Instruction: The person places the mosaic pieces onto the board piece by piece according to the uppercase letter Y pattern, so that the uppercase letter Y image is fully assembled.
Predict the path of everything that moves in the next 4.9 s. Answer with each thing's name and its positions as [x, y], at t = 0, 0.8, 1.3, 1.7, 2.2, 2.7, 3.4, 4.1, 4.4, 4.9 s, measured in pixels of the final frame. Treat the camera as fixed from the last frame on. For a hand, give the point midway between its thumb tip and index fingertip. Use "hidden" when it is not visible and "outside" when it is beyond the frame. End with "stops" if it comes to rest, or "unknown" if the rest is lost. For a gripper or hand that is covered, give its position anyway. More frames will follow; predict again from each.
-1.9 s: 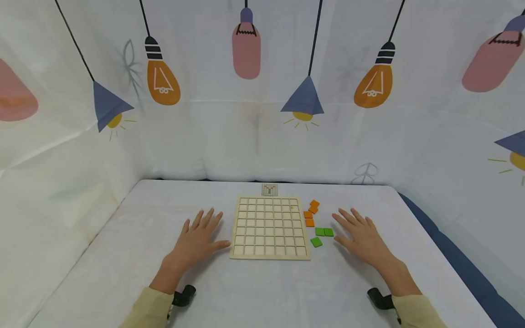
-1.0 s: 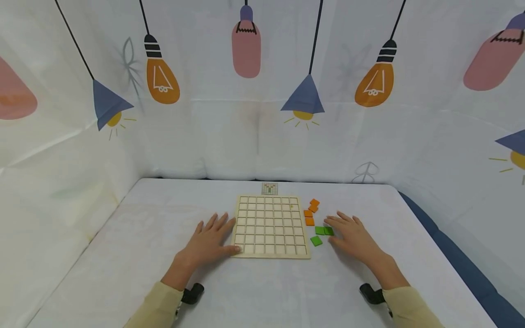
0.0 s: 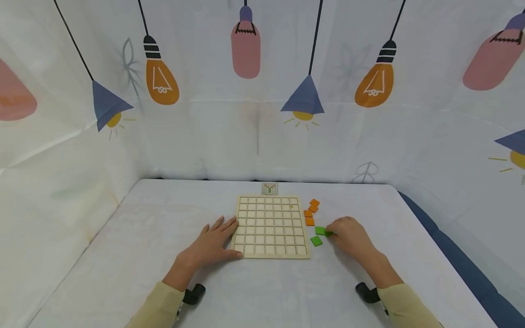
green square mosaic tile: [328, 232] [325, 228] [316, 226] [309, 225] [299, 226] [290, 228] [277, 236] [270, 241] stops
right hand: [332, 236] [328, 233] [317, 230] [310, 228] [300, 232] [290, 234] [277, 239] [270, 243] stops

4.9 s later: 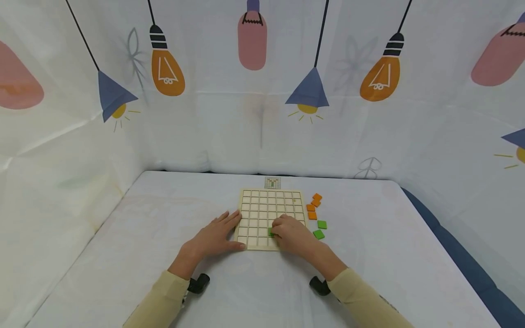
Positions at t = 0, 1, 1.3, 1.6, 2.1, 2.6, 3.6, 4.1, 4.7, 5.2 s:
green square mosaic tile: [319, 234] [319, 234] [319, 234] [319, 234] [319, 234] [319, 236] [319, 236] [315, 234] [308, 231] [299, 228]
right hand: [273, 239] [292, 241] [301, 241] [308, 240] [317, 240] [321, 239] [322, 240] [319, 240] [310, 236] [301, 233]

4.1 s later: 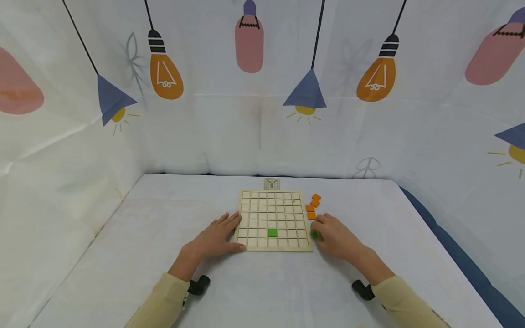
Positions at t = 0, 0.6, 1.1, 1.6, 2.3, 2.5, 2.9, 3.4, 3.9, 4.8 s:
green square mosaic tile: [314, 234] [307, 231] [298, 228] [289, 225] [279, 223] [275, 223] stops
right hand: [318, 240] [310, 236] [301, 233] [290, 230] [279, 229] [276, 228] [273, 228] [273, 228] [274, 229] [286, 229]

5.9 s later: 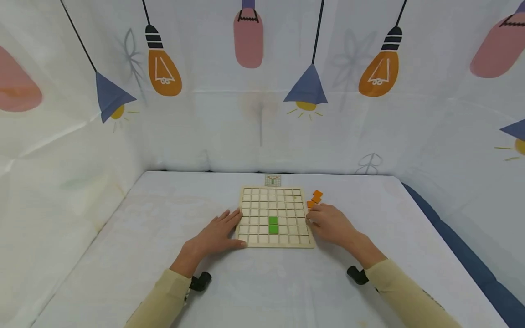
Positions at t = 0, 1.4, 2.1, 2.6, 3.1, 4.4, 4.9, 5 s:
green square mosaic tile: hidden [324, 221] [319, 220] [311, 219] [302, 217] [283, 216] [278, 215] [276, 214]
right hand: [311, 224] [326, 227] [320, 226] [313, 223] [303, 222] [284, 220] [278, 219] [277, 218]

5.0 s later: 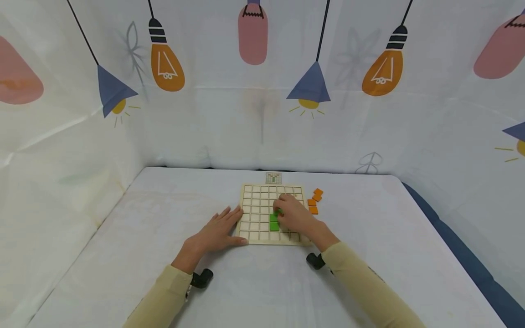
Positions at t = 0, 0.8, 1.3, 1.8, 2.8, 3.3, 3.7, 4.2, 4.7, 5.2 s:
right hand: [278, 216] [274, 214] [273, 213] [275, 215] [292, 212] [302, 210] [309, 211] [315, 212] stops

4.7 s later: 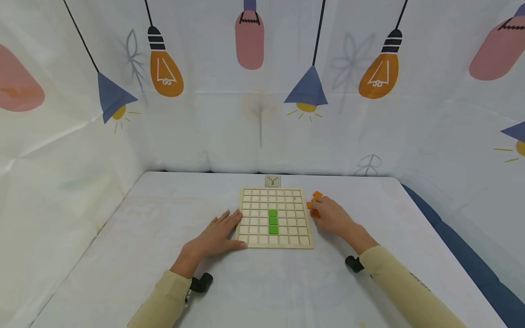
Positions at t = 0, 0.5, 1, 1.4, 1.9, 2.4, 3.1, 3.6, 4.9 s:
orange square mosaic tile: [314, 213] [312, 213] [306, 211] [301, 210] [294, 209] [284, 207] [271, 206] [267, 206] [263, 205]
right hand: [316, 218] [314, 217] [308, 216] [302, 215] [295, 213] [285, 212] [271, 211] [267, 210] [265, 209]

